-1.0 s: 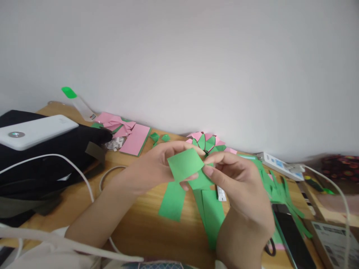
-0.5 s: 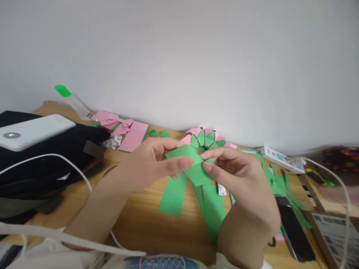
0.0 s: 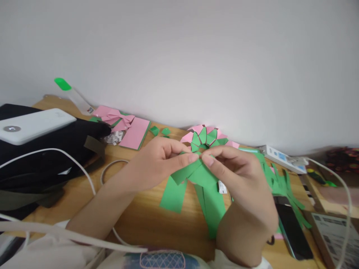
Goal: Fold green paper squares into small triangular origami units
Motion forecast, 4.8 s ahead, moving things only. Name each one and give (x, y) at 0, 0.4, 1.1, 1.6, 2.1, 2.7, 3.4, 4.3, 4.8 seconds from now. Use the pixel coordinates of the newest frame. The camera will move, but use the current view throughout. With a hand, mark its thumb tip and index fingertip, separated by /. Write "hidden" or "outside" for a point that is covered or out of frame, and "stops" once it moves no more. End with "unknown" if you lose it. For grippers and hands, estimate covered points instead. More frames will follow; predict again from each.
green paper piece with creases: (196, 170) (199, 162) (201, 160) (205, 170) (201, 166) (198, 166) (197, 162) (197, 155) (199, 162)
left hand: (200, 156)/(193, 175) (198, 164)/(198, 167) (197, 157)/(202, 159) (194, 161)/(210, 160) (204, 161)/(205, 166) (202, 160)/(204, 164) (202, 152)/(199, 164) (205, 159)/(204, 155) (198, 152)/(193, 165)
right hand: (201, 157)/(200, 162) (208, 151)/(207, 158) (211, 160)/(211, 153) (216, 160)/(214, 160) (217, 155)/(213, 149) (206, 153)/(205, 157) (205, 149)/(205, 155) (205, 146)/(206, 147) (202, 152)/(202, 158)

